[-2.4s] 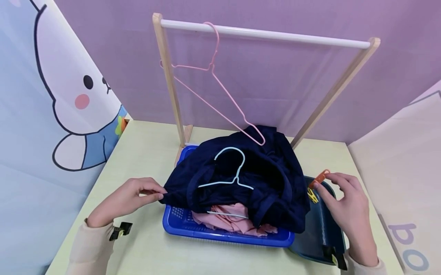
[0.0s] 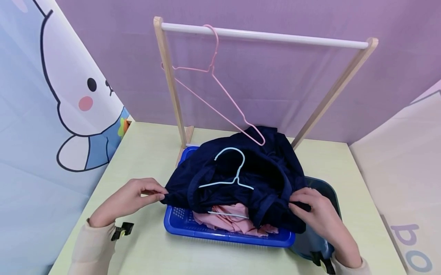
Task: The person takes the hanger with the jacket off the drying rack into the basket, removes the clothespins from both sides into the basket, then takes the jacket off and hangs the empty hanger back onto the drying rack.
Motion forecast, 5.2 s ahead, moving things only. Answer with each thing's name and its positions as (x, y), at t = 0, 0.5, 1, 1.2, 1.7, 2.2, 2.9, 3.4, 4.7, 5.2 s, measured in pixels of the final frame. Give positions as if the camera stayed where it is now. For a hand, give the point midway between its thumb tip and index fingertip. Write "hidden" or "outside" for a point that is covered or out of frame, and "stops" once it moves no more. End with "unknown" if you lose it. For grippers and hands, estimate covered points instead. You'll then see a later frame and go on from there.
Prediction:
light blue hanger: (236, 186) (236, 186) (237, 184) (237, 184) (238, 183) (237, 182) (237, 181) (232, 180) (222, 176) (212, 171)
left hand: (163, 196) (164, 197) (169, 194) (173, 192) (182, 188) (196, 184) (209, 181) (206, 176) (196, 175) (187, 171)
right hand: (288, 206) (288, 209) (287, 210) (288, 211) (287, 208) (287, 205) (287, 203) (287, 202) (274, 197) (294, 201)

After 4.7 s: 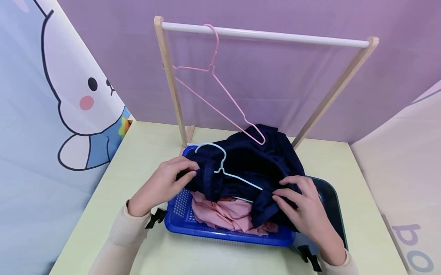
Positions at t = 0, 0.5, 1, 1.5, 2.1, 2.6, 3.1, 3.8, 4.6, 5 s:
light blue hanger: (222, 175) (212, 171) (208, 167) (214, 169) (226, 174) (231, 176) (248, 176) (327, 172) (330, 143) (314, 118)
left hand: (196, 174) (188, 170) (184, 169) (189, 170) (201, 174) (204, 175) (201, 182) (194, 184) stops
right hand: (274, 197) (294, 200) (293, 205) (295, 193) (243, 174) (242, 177) (263, 173) (347, 171) (347, 139) (330, 113)

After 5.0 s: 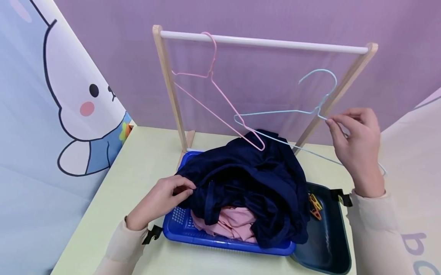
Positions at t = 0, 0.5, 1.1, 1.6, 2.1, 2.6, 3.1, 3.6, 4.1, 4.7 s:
light blue hanger: (313, 125) (309, 104) (302, 91) (294, 90) (284, 97) stops
left hand: (192, 192) (193, 192) (191, 192) (191, 193) (190, 193) (189, 193) (189, 195) (176, 195) (164, 208) (165, 214)
right hand: (329, 119) (325, 99) (319, 87) (309, 87) (301, 91) (300, 93) (312, 115) (306, 142) (293, 153) (278, 155)

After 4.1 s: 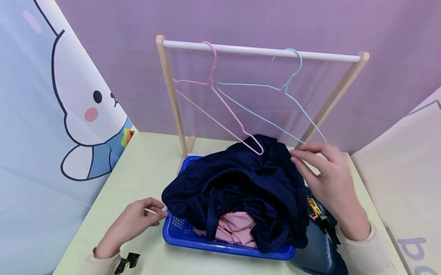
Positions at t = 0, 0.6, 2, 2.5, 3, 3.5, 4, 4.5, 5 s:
navy blue jacket: (243, 188) (243, 188) (241, 190) (240, 190) (241, 192) (242, 192) (240, 192) (241, 197) (240, 186)
right hand: (291, 156) (277, 159) (256, 162) (262, 170) (239, 216) (235, 218) (237, 213) (219, 188) (182, 215)

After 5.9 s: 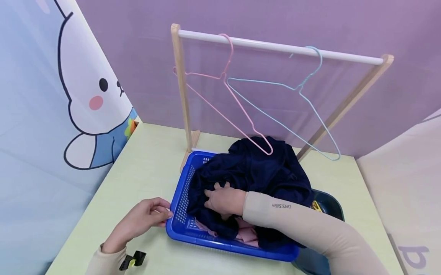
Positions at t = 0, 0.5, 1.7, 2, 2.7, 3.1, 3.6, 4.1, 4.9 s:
navy blue jacket: (249, 186) (248, 192) (249, 192) (250, 192) (239, 190) (239, 184) (239, 190) (239, 190) (236, 187)
right hand: (211, 214) (235, 195) (295, 189) (295, 182) (228, 189) (224, 206) (233, 195) (276, 203) (232, 210)

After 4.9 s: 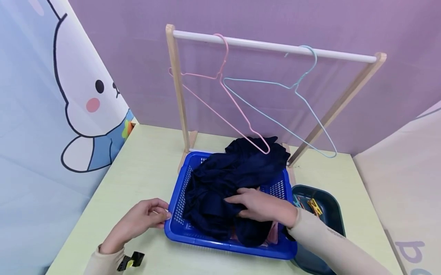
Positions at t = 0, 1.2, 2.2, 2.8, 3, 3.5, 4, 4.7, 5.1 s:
right hand: (230, 209) (250, 188) (260, 161) (263, 164) (259, 177) (242, 206) (232, 207) (246, 187) (257, 157)

